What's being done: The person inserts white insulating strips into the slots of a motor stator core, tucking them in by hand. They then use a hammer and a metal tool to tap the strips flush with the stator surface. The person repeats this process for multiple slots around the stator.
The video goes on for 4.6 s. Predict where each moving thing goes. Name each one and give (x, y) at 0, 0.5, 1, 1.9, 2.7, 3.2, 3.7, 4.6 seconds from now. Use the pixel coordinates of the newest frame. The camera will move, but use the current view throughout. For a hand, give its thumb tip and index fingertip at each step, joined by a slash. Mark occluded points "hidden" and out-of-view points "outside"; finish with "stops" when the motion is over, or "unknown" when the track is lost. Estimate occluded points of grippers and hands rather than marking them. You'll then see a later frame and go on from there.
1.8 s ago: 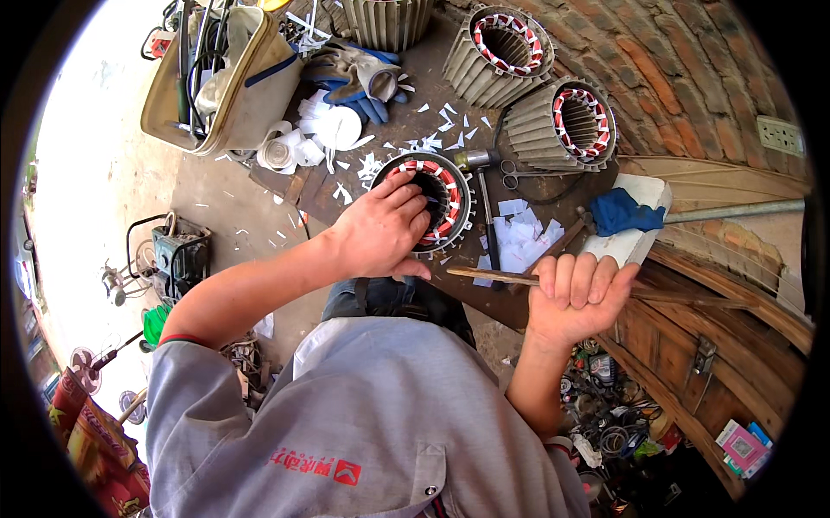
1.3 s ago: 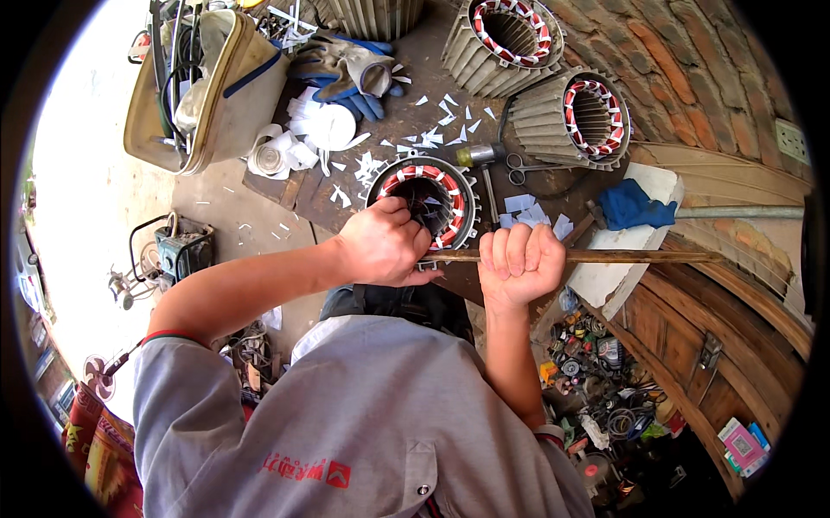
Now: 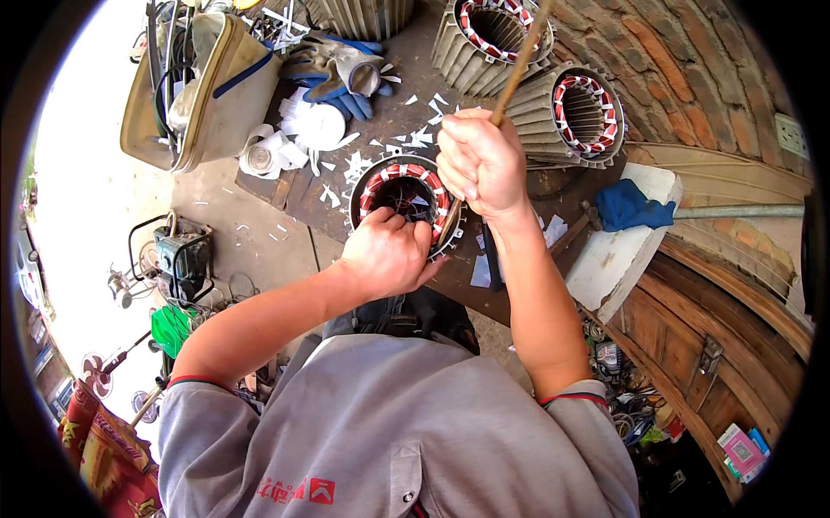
flat wooden stick: (499, 113) (388, 86) (560, 260) (568, 165) (436, 72) (151, 274) (184, 309) (157, 227)
mallet with yellow and black faces: (489, 243) (489, 243) (489, 243) hidden hidden (486, 207) (482, 194) (404, 271)
left hand: (438, 258)/(406, 244) (438, 257)/(407, 243) (444, 255)/(413, 240) (443, 261)/(417, 244) (370, 294)/(340, 229) unknown
right hand: (447, 110)/(473, 152) (368, 105)/(404, 132) (494, 227)/(490, 200) (493, 133)/(497, 170) (341, 102)/(382, 147) (483, 229)/(497, 221) (475, 204)/(479, 202) (389, 293)/(421, 251)

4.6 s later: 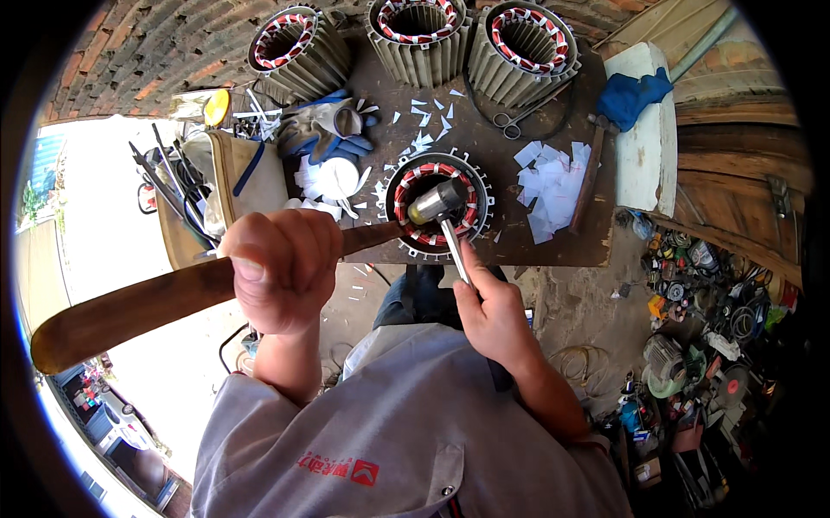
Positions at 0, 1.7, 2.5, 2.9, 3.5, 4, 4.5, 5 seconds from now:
flat wooden stick: (223, 280) (248, 287) (264, 337) (264, 334) (275, 344) (310, 384) (297, 373) (372, 249)
mallet with yellow and black faces: (458, 256) (487, 245) (479, 248) (468, 252) (480, 250) (484, 168) (488, 220) (468, 151)
left hand: (216, 260)/(277, 287) (202, 267)/(267, 290) (245, 328)/(300, 335) (247, 319)/(299, 325) (250, 331)/(306, 335) (270, 393)/(335, 372) (256, 378)/(327, 361) (381, 265)/(381, 276)
right hand: (458, 285)/(467, 235) (471, 281)/(485, 232) (487, 273)/(480, 225) (481, 272)/(466, 222) (495, 268)/(467, 225) (509, 212)/(469, 173) (509, 231)/(471, 204) (467, 180)/(469, 169)

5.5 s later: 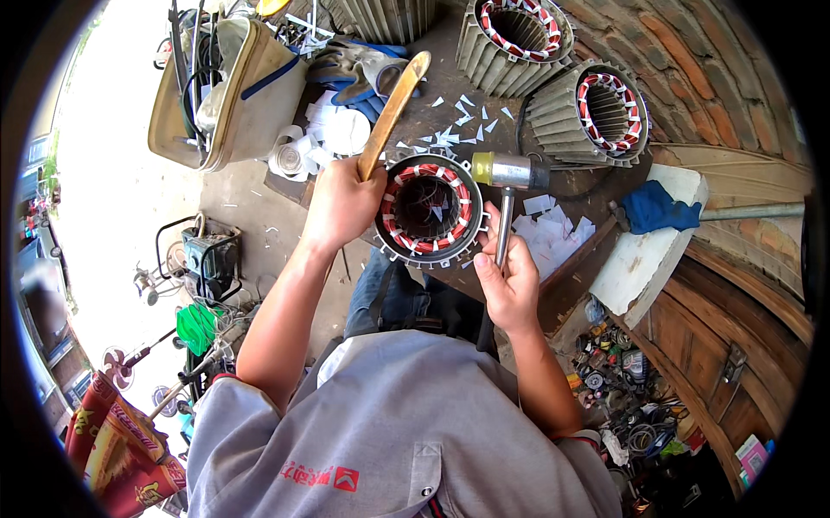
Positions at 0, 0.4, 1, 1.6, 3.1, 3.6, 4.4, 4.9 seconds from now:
flat wooden stick: (381, 132) (150, 238) (192, 261) (215, 253) (285, 383) (301, 393) (334, 391) (342, 397)
mallet with yellow and black faces: (503, 240) (534, 281) (469, 266) (445, 273) (504, 212) (501, 210) (485, 220) (471, 206)
left hand: (383, 170)/(375, 188) (109, 218)/(193, 244) (243, 224)/(275, 279) (250, 212)/(276, 259) (250, 406)/(317, 387) (288, 443)/(339, 404) (349, 421)/(368, 397) (363, 426)/(374, 398)
right hand: (479, 257)/(483, 252) (500, 300)/(505, 289) (468, 287)/(482, 241) (448, 296)/(456, 245) (515, 247)/(481, 193) (520, 229)/(491, 192) (516, 220)/(472, 206) (508, 205)/(455, 202)

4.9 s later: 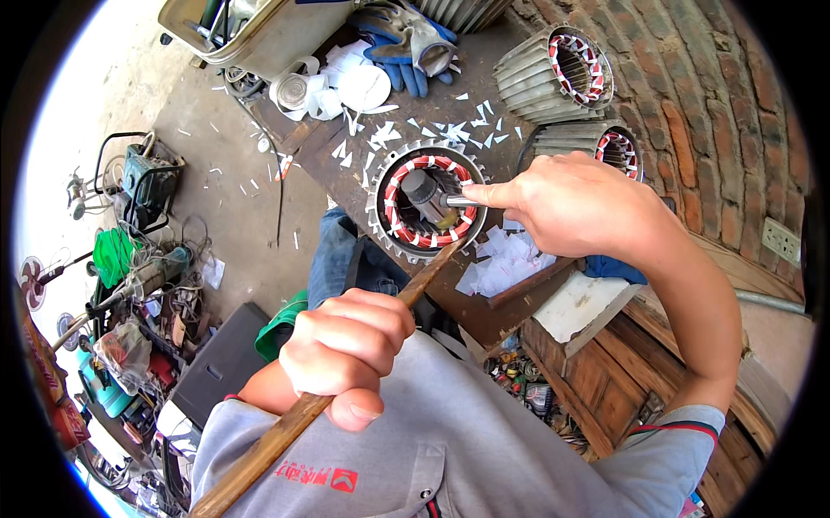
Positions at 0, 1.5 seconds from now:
flat wooden stick: (331, 382) (416, 105)
mallet with yellow and black faces: (482, 202) (474, 274)
left hand: (374, 422)/(361, 385) (412, 140)/(395, 142)
right hand: (518, 211)/(467, 193) (447, 263)/(443, 252)

